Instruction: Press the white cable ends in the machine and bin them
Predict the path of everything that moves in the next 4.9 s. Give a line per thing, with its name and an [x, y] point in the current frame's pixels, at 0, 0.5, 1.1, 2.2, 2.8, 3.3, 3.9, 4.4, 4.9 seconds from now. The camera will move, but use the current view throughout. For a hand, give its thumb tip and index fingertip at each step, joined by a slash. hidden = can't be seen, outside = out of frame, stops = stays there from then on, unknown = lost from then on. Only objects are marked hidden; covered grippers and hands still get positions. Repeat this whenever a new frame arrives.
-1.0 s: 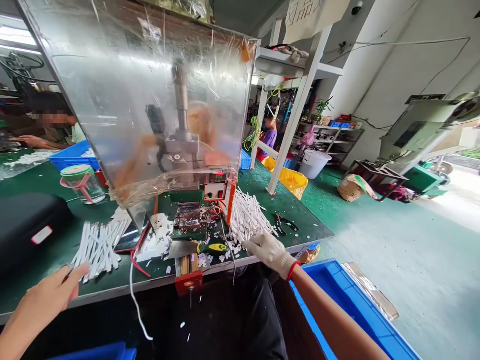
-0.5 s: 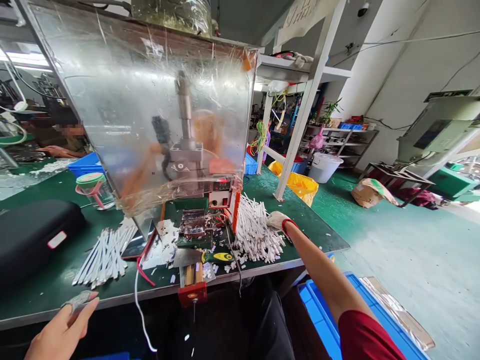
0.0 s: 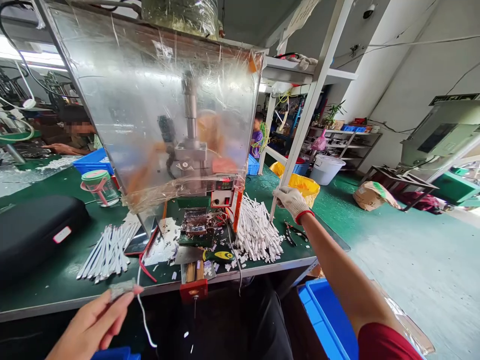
pair of white cables: hidden [230, 295] [233, 283] [211, 256] [208, 272] [196, 262] stops
left hand: [132, 293]/[137, 292] [221, 301]/[224, 323] [222, 306]/[228, 317] [212, 290]/[217, 297] [204, 306]/[208, 320] [199, 290]/[207, 301] [200, 284]/[208, 309] [201, 283]/[211, 304] [197, 277]/[211, 305]

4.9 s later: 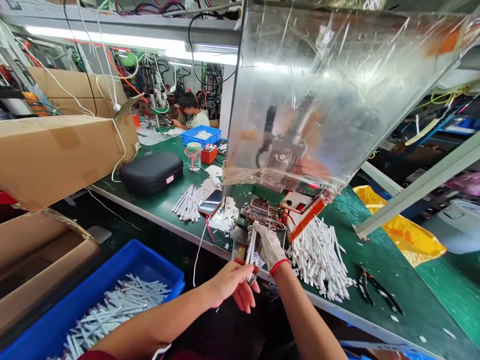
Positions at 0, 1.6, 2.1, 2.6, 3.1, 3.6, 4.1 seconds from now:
pair of white cables: [251, 247] [192, 226] [186, 209] hidden hidden hidden hidden
pair of white cables: hidden hidden hidden hidden hidden [356, 253] [284, 261]
left hand: [256, 261]/[257, 292] [193, 243]/[194, 254] [189, 218]/[184, 219] [220, 278]/[213, 289] [231, 286]/[221, 297] [261, 309]/[252, 322] [272, 295]/[260, 314]
right hand: [254, 222]/[251, 228] [308, 275]/[307, 276] unknown

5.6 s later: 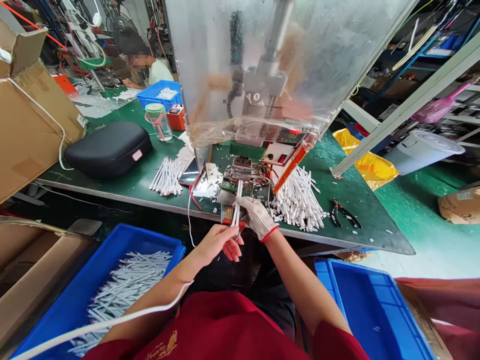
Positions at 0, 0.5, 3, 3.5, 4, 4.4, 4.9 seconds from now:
pair of white cables: hidden hidden hidden hidden [334, 188] [276, 218] [260, 221]
left hand: [241, 225]/[242, 244] [241, 220]/[247, 240] [169, 195]/[162, 204] [193, 227]/[190, 235] [232, 249]/[224, 256] [264, 239]/[256, 250] [248, 250]/[244, 261]
right hand: [236, 197]/[237, 205] [238, 183]/[235, 188] [364, 191]/[391, 175] unknown

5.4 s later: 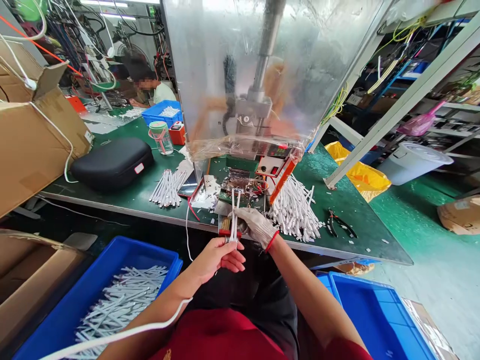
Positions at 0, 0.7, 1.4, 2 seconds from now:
left hand: [239, 242]/[242, 249] [240, 236]/[243, 250] [238, 227]/[245, 251] [236, 227]/[245, 250]
right hand: [233, 208]/[230, 216] [235, 204]/[231, 213] [235, 195]/[232, 201] [234, 196]/[231, 203]

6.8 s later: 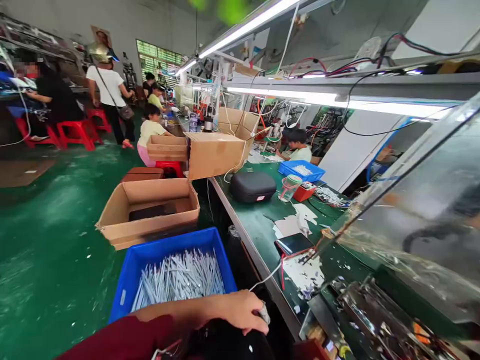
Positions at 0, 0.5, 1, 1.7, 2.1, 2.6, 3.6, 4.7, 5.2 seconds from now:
left hand: [266, 336]/[252, 331] outside outside outside outside outside outside outside outside

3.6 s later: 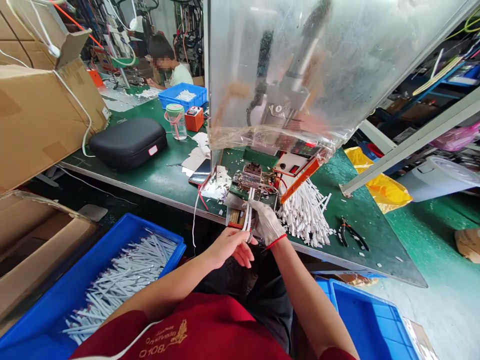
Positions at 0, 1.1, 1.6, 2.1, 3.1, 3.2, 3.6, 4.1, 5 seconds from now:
pair of white cables: [248, 212] [247, 213] [259, 242] [167, 166] [187, 175] stops
pair of white cables: hidden hidden hidden hidden [355, 192] [357, 190] [292, 223] [273, 228] [258, 225]
left hand: [254, 228]/[256, 245] [253, 224]/[258, 246] [244, 265]/[229, 288] [169, 185]/[166, 196] unknown
right hand: [249, 200]/[245, 204] [249, 190]/[247, 195] [288, 200]/[284, 205] [274, 244]/[271, 242] [356, 184]/[354, 188] [365, 178]/[362, 182] [285, 230]/[278, 230] [263, 252]/[257, 251] [259, 219]/[257, 230]

